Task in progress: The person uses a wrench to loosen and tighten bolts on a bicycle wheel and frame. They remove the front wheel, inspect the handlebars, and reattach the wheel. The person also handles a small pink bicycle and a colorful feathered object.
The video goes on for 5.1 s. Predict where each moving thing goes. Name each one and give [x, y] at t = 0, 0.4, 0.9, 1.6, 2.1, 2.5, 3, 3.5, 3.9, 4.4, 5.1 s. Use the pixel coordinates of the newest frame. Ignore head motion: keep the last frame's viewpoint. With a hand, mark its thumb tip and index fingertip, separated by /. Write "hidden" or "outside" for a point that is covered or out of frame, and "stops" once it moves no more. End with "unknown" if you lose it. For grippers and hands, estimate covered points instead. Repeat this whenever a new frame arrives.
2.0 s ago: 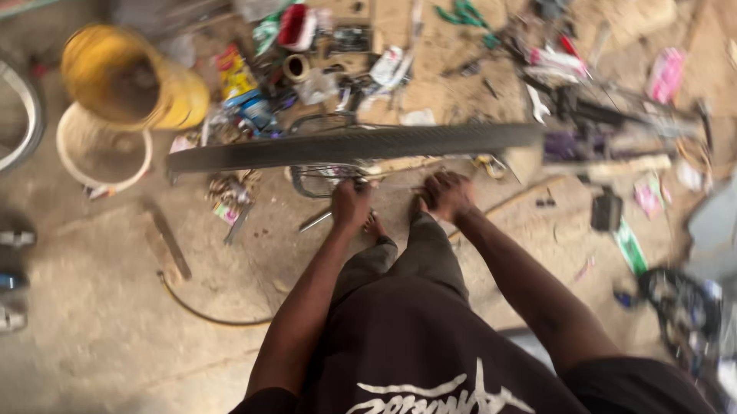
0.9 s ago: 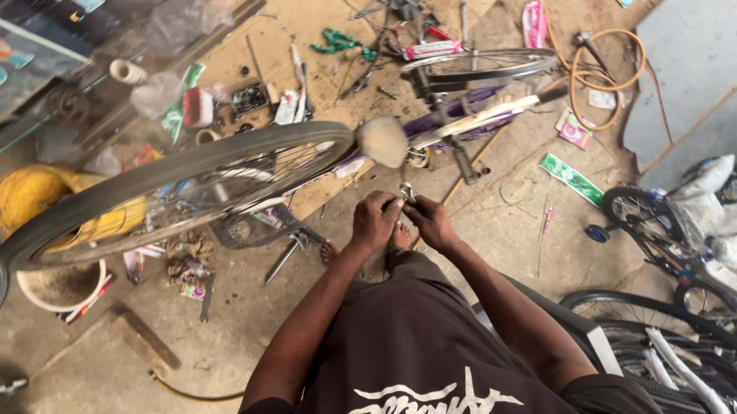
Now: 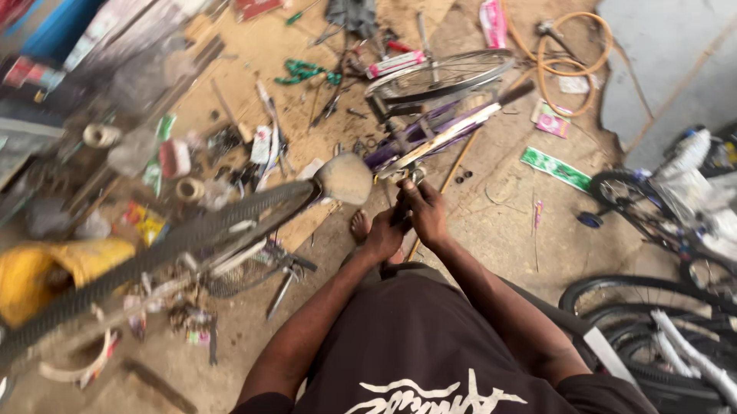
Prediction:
silver metal wrench: [411, 184] [427, 175] [415, 170] [417, 186] [424, 182] [435, 165] [504, 167] [514, 192] [459, 169] [414, 139] [423, 140]
bare spoked bicycle wheel without tire: [440, 80] [440, 80] [440, 80] [446, 73] [454, 49] [512, 24] [638, 129] [595, 212] [575, 159] [597, 149] [605, 75]
left hand: [412, 219]/[409, 215] [430, 196]/[427, 197] [421, 186]/[416, 187] [426, 199]/[419, 208] [433, 194]/[423, 202] [443, 181]/[433, 182] [501, 190]/[492, 188] [513, 205]/[497, 208] [466, 162]/[454, 176] [412, 147]/[403, 149] [419, 147]/[411, 152]
right hand: [409, 184]/[401, 188] [453, 178]/[448, 177] [445, 113]/[447, 108] [435, 126]/[435, 123] [453, 59]/[450, 64] [532, 20]/[534, 24] [655, 169]/[654, 177] [619, 218]/[629, 228] [589, 187]/[596, 195] [626, 190]/[636, 198] [711, 141]/[729, 137]

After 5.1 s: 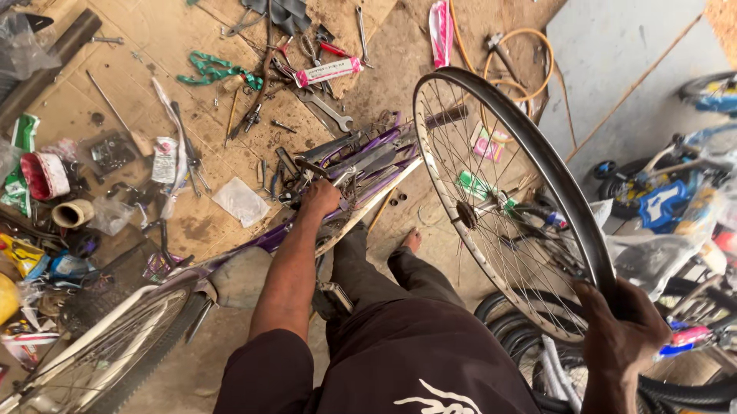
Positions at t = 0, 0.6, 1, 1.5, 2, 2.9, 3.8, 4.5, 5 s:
silver metal wrench: [340, 181] [318, 146] [331, 131] [462, 142] [546, 168] [592, 82] outside outside outside
bare spoked bicycle wheel without tire: [504, 207] [509, 204] [496, 187] [528, 159] [606, 183] [619, 85] outside outside outside
left hand: [335, 191]/[328, 191] [315, 159]/[312, 155] [330, 139]/[330, 138] [464, 146]/[461, 137] [555, 176]/[547, 171] [601, 87]/[595, 80] outside outside outside
right hand: [584, 285]/[599, 280] [596, 276]/[616, 266] [575, 228]/[595, 218] [596, 187]/[609, 173] [620, 214]/[632, 206] [676, 119]/[672, 119] outside outside outside

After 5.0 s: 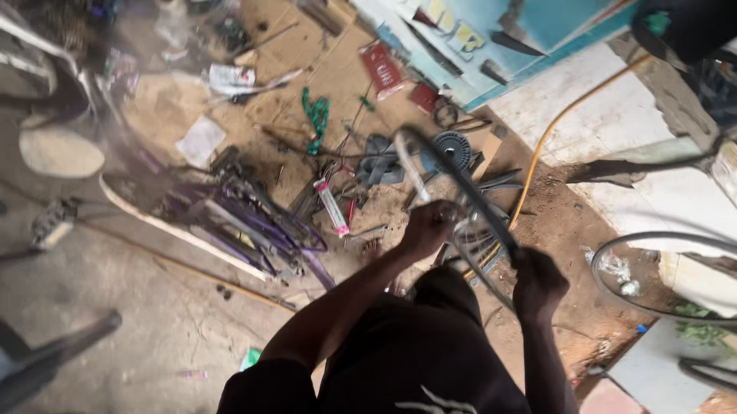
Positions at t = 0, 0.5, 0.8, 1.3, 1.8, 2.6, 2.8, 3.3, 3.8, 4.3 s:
silver metal wrench: [454, 215] [396, 155] [366, 124] [374, 112] [378, 110] [383, 94] [424, 110] [445, 203] [411, 177] [473, 203]
bare spoked bicycle wheel without tire: [463, 221] [437, 114] [416, 80] [420, 66] [438, 61] [449, 58] stops
left hand: [456, 218]/[456, 211] [382, 148]/[374, 147] [377, 121]/[373, 132] [385, 118]/[385, 105] [392, 115]/[390, 106] [402, 82]/[397, 86] [420, 122]/[418, 119] [435, 175]/[425, 183] [415, 178]/[413, 178] [471, 200]/[469, 207]
right hand: [522, 253]/[522, 248] [475, 113]/[484, 113] [429, 40]/[435, 55] [441, 56]/[443, 49] [461, 38]/[467, 40] [405, 104]/[402, 108] [437, 126]/[430, 130] [441, 193]/[435, 196] [424, 191]/[415, 198] [478, 228]/[475, 225]

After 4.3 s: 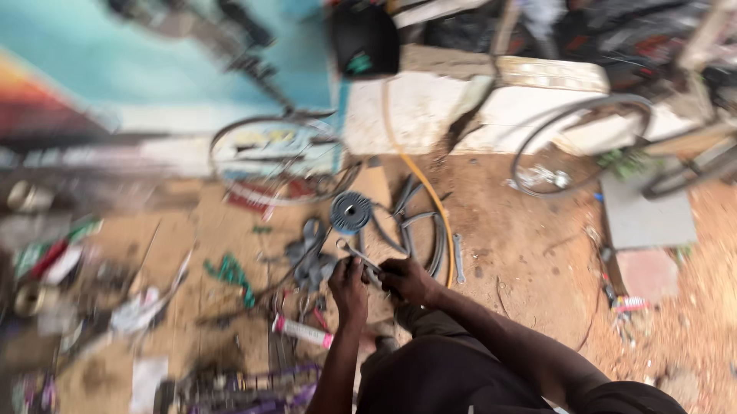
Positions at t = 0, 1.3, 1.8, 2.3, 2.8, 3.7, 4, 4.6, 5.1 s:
silver metal wrench: [362, 260] [531, 196] [626, 179] outside outside hidden hidden hidden hidden
left hand: [358, 259]/[363, 264] [517, 207]/[517, 206] [581, 100]/[578, 97] outside outside unknown
right hand: [379, 276]/[378, 273] [526, 212]/[518, 216] [623, 163]/[612, 166] outside outside outside outside outside outside

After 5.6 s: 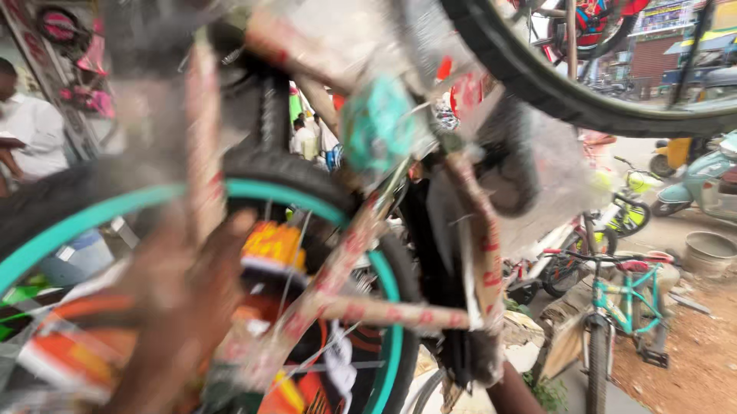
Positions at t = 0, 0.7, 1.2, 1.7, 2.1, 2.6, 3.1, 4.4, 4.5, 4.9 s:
plastic-wrapped child's bicycle with teal rims and grips: [311, 195] [216, 219] [225, 185] [236, 287] [124, 336] outside outside outside outside outside
left hand: [198, 198]/[237, 217] [27, 404]/[32, 377] [108, 169]/[96, 201] [156, 409]/[140, 405] outside outside outside unknown
right hand: [465, 327]/[442, 325] [409, 358]/[393, 361] [391, 308]/[382, 308] [389, 386]/[385, 382] [366, 395]/[365, 386] outside outside outside outside outside

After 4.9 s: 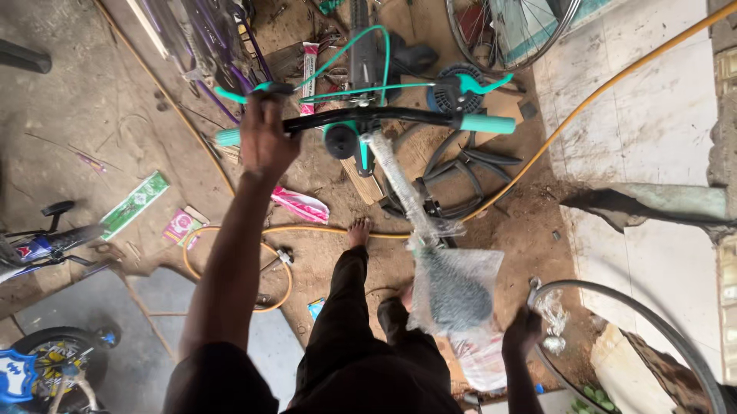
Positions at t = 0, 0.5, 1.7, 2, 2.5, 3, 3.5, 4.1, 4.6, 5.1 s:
silver metal wrench: [532, 294] [481, 264] [519, 246] [562, 286] [560, 292] [572, 302] [640, 302] [515, 240] [372, 169] [361, 143]
plastic-wrapped child's bicycle with teal rims and grips: [415, 213] [429, 215] [450, 209] [455, 214] [455, 211] [444, 220] [446, 273] [388, 291] [337, 277] [303, 257]
left hand: [302, 125]/[284, 97] [323, 139]/[288, 126] [378, 198]/[362, 200] [379, 195]/[364, 193] [378, 188]/[369, 186] [377, 205]/[356, 202] [378, 306]/[374, 302] [338, 411]/outside outside [363, 368]/[368, 377]
right hand: [526, 297]/[525, 302] [480, 263]/[485, 258] [517, 249]/[519, 251] [551, 279]/[546, 287] [551, 276]/[532, 271] [546, 279]/[522, 277] [591, 285]/[583, 284] [504, 256]/[516, 268] [371, 184]/[383, 180] [325, 138]/[342, 134]

